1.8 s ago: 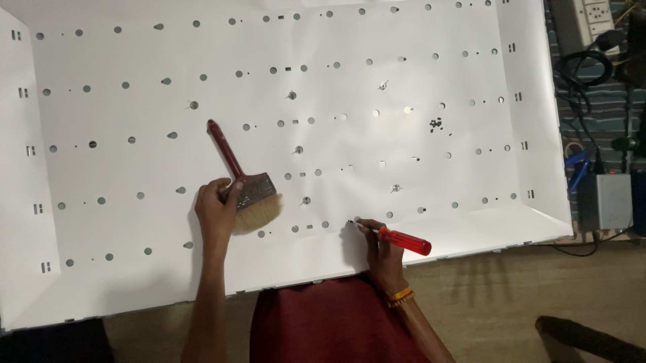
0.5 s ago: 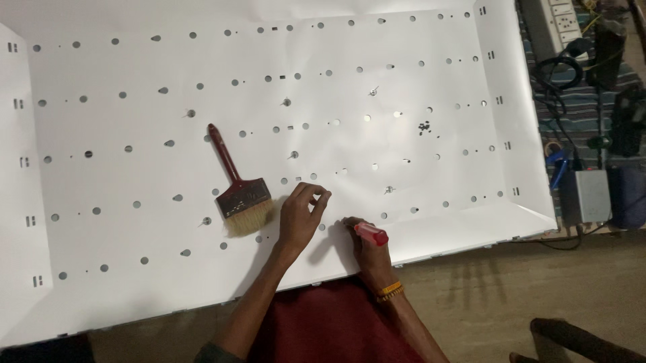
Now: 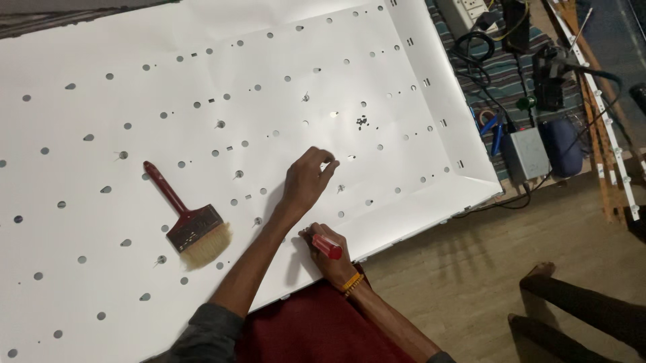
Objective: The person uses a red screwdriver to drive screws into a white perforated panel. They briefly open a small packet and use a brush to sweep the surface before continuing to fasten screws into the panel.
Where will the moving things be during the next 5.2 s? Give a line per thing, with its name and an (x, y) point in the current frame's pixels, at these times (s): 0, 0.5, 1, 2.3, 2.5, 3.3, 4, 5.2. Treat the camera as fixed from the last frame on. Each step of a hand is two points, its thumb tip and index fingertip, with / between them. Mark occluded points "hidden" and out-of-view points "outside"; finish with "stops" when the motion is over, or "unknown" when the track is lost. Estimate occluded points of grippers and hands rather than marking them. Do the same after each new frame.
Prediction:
red-handled screwdriver: (324, 245) (311, 249) (305, 252) (353, 170) (352, 170) (350, 164) (343, 159) (325, 166)
left hand: (336, 164)/(331, 161) (369, 138)/(369, 137) (375, 136)/(378, 139) (272, 191)/(272, 187) (276, 192)/(274, 188) (280, 193)/(276, 190) (281, 193)/(289, 190) (268, 197)/(278, 197)
right hand: (309, 239)/(308, 235) (303, 241)/(306, 240) (307, 240)/(305, 234) (305, 181)/(304, 178) (304, 182)/(303, 177) (303, 180)/(303, 178) (305, 175)/(303, 177) (304, 180)/(301, 177)

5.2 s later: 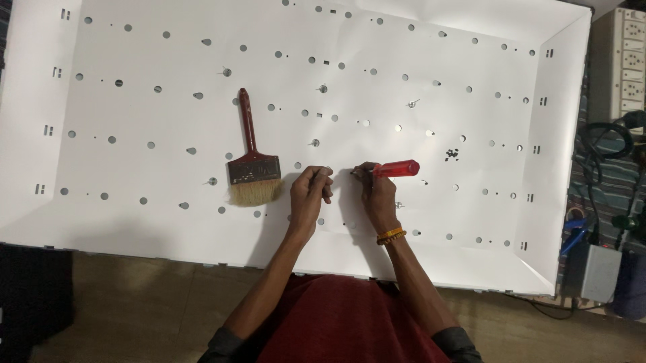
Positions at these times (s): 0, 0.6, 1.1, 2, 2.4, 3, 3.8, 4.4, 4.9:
red-handled screwdriver: (391, 169) (368, 157) (359, 170) (496, 245) (493, 234) (492, 170) (452, 127) (461, 136) (460, 133)
left hand: (326, 171)/(333, 175) (322, 164)/(328, 167) (321, 142)/(325, 146) (412, 121)/(412, 119) (414, 130)/(419, 131) (412, 127)/(413, 124) (415, 132)/(416, 128) (426, 140)/(429, 136) (399, 127)/(405, 124)
right hand: (363, 173)/(361, 168) (350, 170)/(352, 159) (349, 169)/(348, 164) (456, 218)/(459, 214) (454, 211)/(456, 206) (457, 161)/(453, 157) (435, 137)/(435, 134) (455, 139)/(458, 127) (459, 118)/(480, 101)

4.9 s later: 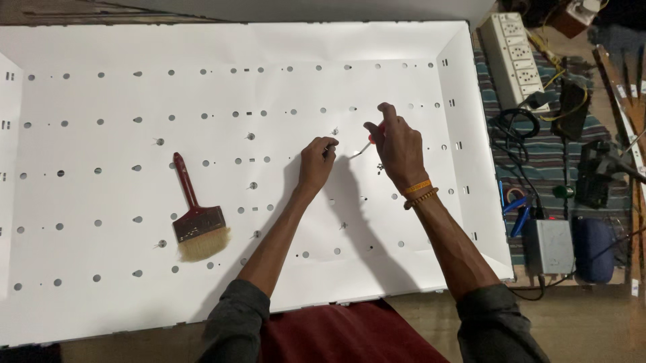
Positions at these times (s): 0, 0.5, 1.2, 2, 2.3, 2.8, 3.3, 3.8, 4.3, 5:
red-handled screwdriver: (372, 138) (369, 127) (393, 134) (370, 160) (362, 159) (361, 162) (348, 169) (317, 126) (303, 128) (292, 134)
left hand: (332, 147)/(336, 143) (375, 180)/(373, 171) (345, 177)/(343, 178) (290, 169)/(297, 166) (290, 171)/(297, 169) (293, 170)/(301, 168) (288, 171)/(298, 176) (287, 176)/(298, 183) (285, 179)/(296, 184) (286, 182)/(295, 184)
right hand: (367, 126)/(378, 108) (361, 128)/(367, 105) (376, 135)/(392, 122) (340, 160)/(351, 149) (331, 160)/(343, 151) (330, 161)/(340, 153) (313, 170)/(311, 164) (299, 140)/(297, 138) (286, 140)/(289, 133) (289, 145)/(293, 143)

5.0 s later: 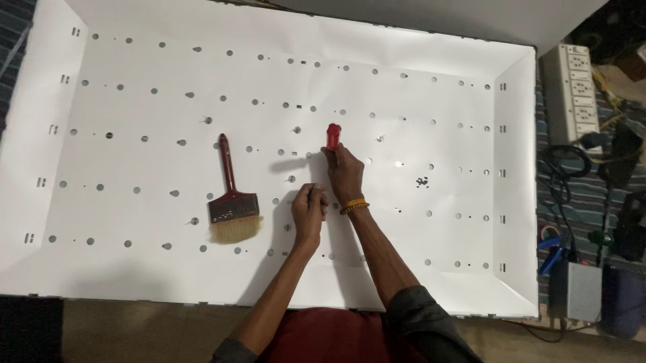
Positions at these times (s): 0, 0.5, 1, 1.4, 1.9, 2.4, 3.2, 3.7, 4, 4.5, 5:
red-handled screwdriver: (333, 139) (527, 218) (510, 225) (439, 191) (406, 179) (402, 147) (370, 83) (354, 92) (356, 83) (363, 89) (356, 84)
left hand: (320, 187)/(328, 190) (410, 193)/(407, 188) (403, 182)/(400, 189) (348, 172)/(354, 184) (329, 170)/(339, 182) (316, 164)/(333, 177) (326, 180)/(333, 193) (321, 178)/(328, 191) stops
right hand: (328, 149)/(332, 148) (479, 189)/(481, 187) (464, 202)/(463, 197) (392, 183)/(389, 180) (360, 177)/(357, 173) (362, 144)/(359, 141) (351, 99)/(351, 96) (338, 105)/(344, 100) (343, 100)/(344, 95) (339, 102)/(346, 92) (348, 110)/(344, 98)

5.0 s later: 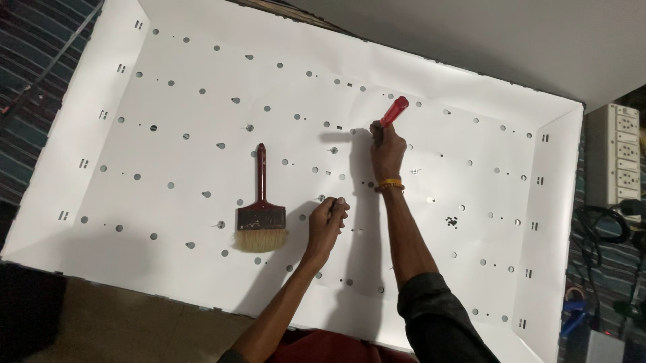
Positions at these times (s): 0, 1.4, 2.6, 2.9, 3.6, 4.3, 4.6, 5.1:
red-handled screwdriver: (392, 113) (520, 299) (441, 115) (407, 118) (396, 122) (386, 109) (386, 114) (424, 129)
small black screw: hidden (450, 263) (385, 144) (373, 143) (377, 144) (373, 142) (370, 148) hidden
left hand: (342, 200)/(348, 213) (428, 218)/(426, 217) (345, 229)/(343, 226) (350, 225)/(349, 223) (352, 228)/(351, 227) (359, 224)/(359, 223) (342, 224)/(343, 223) (334, 198)/(338, 197)
right hand: (379, 136)/(378, 125) (480, 273)/(476, 267) (427, 120)/(471, 97) (394, 120)/(432, 93) (391, 124)/(396, 111) (375, 105)/(391, 82) (380, 113)/(389, 87) (430, 120)/(469, 111)

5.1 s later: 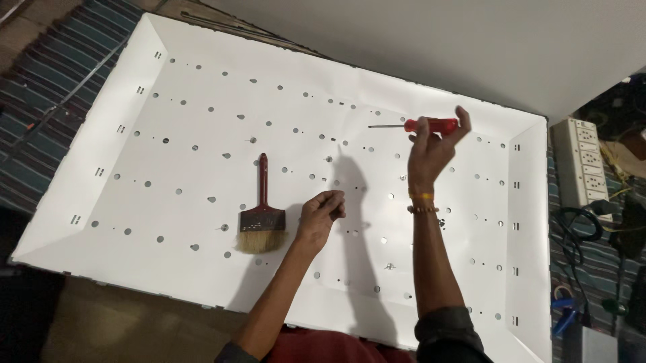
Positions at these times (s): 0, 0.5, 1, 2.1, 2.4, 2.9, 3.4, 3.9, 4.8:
red-handled screwdriver: (417, 126) (417, 199) (417, 204) (420, 206) (421, 207) (423, 209) (427, 211) stops
left hand: (339, 197)/(343, 196) (344, 190)/(348, 197) (345, 191)/(348, 202) (350, 190)/(357, 195) (349, 187)/(359, 197) (353, 188)/(363, 196) (355, 187)/(368, 198) (360, 191)/(365, 193) (357, 190)/(363, 190)
right hand: (421, 117)/(456, 106) (425, 198)/(456, 186) (425, 204)/(453, 191) (433, 207)/(459, 199) (435, 208)/(460, 202) (432, 212)/(459, 206) (438, 212)/(465, 207) stops

